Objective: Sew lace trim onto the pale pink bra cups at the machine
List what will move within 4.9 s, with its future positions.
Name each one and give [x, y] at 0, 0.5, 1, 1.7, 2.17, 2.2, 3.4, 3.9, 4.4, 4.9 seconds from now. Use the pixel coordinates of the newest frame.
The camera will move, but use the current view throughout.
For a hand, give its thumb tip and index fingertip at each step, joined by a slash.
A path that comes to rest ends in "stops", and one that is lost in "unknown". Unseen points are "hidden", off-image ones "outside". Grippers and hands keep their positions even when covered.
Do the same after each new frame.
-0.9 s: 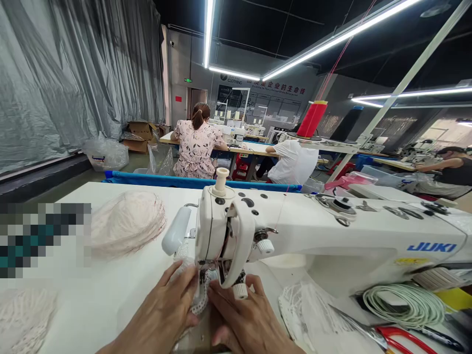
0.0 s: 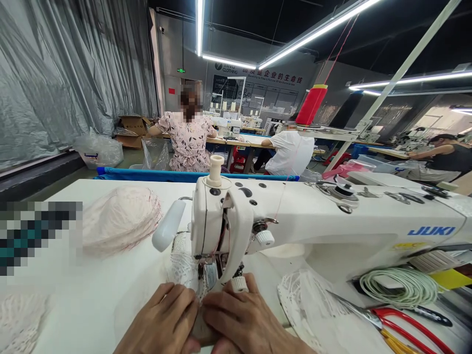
pale pink lace bra cup: [186, 275] [186, 270] [188, 274] [168, 315] outside outside hidden hidden hidden hidden
left hand: [202, 319]/[203, 306] [206, 310]/[208, 291] [204, 331]/[201, 307] [175, 329]/[192, 322] [161, 335]/outside [154, 351]/outside unknown
right hand: outside/[206, 318] [207, 343]/[206, 304] outside/[206, 305] [217, 341]/[204, 313] outside/[169, 353] outside unknown

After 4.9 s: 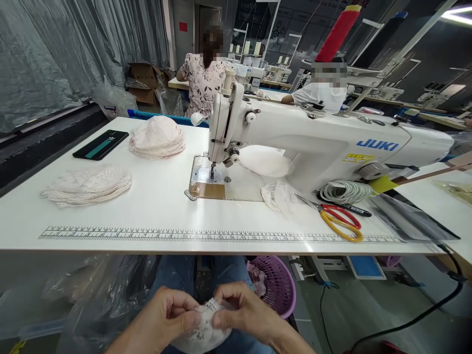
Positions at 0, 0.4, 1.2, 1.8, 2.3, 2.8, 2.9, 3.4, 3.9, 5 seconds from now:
pale pink lace bra cup: [204, 327] [208, 324] [202, 319] [205, 334] [189, 330] [191, 321] [191, 324] [191, 313] [190, 300] [195, 319]
left hand: [205, 314]/[205, 325] [204, 320]/[207, 324] [196, 309]/[194, 317] [201, 343]/[198, 337] [199, 322]/[195, 328] [194, 312]/[193, 324] [191, 311]/[192, 319] [174, 308]/[178, 330] [175, 296]/[189, 295] [192, 309]/[191, 316]
right hand: [214, 331]/[216, 319] [214, 324]/[216, 314] [211, 331]/[212, 320] [215, 342]/[211, 333] [199, 327]/[206, 318] [194, 321]/[202, 314] [196, 311]/[201, 313] [208, 305]/[202, 313] [202, 293]/[196, 293] [201, 300]/[200, 310]

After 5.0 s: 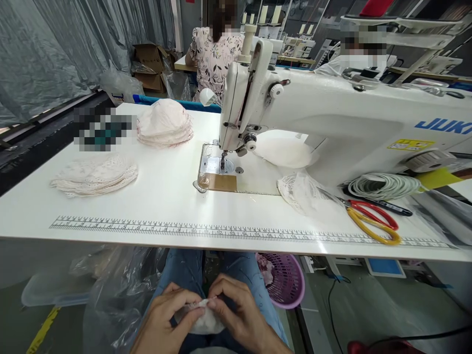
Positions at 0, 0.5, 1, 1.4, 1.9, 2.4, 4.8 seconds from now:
pale pink lace bra cup: [204, 317] [203, 323] [198, 338] [195, 334] [198, 175] [200, 185] [207, 169]
left hand: [201, 306]/[200, 312] [205, 305]/[197, 317] [195, 321]/[191, 329] [188, 328]/[189, 331] [174, 172]/[178, 181] [197, 188]/[204, 187] [213, 172]/[220, 178]
right hand: [210, 299]/[210, 308] [207, 306]/[212, 313] [216, 352]/[212, 338] outside/[216, 344] [229, 181]/[228, 190] [224, 197]/[230, 196] [234, 180]/[231, 180]

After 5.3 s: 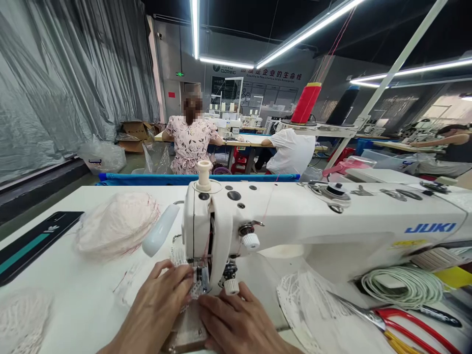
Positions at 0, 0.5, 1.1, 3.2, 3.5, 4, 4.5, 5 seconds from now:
pale pink lace bra cup: [170, 287] [169, 276] [169, 272] hidden outside outside outside [206, 343]
right hand: [200, 337]/[202, 311] [198, 341]/[203, 308] [202, 327]/[202, 307] unknown

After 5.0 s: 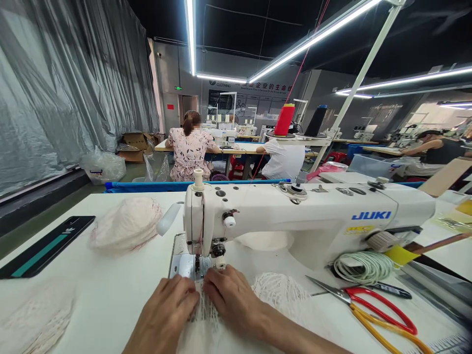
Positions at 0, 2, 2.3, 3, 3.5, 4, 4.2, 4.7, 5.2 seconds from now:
pale pink lace bra cup: [202, 315] [196, 302] [196, 292] [195, 285] [192, 284] [192, 282] [192, 283] [191, 281] [189, 265]
left hand: [185, 305]/[199, 304] [187, 293]/[198, 286] unknown
right hand: [209, 282]/[209, 293] [209, 295]/[203, 288] [207, 288]/[205, 279] [201, 324]/[208, 315] [209, 306]/[202, 316] [207, 310]/[205, 323] [207, 310]/[205, 322] [204, 312]/[204, 320] [194, 316]/[200, 278]

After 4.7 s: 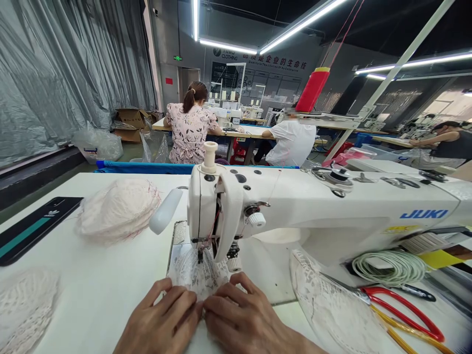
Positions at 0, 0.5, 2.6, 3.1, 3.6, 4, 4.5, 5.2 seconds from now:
pale pink lace bra cup: [196, 280] [193, 260] [166, 280] [160, 292] [164, 330] [171, 335] [177, 325] [175, 335]
left hand: [192, 309]/[206, 307] [201, 283]/[208, 271] unknown
right hand: [212, 318]/[211, 323] [200, 323]/[205, 274] outside/[200, 302] [201, 318]/[201, 283] [208, 332]/[197, 336] outside [207, 321]/[202, 323] [208, 344]/[207, 336]

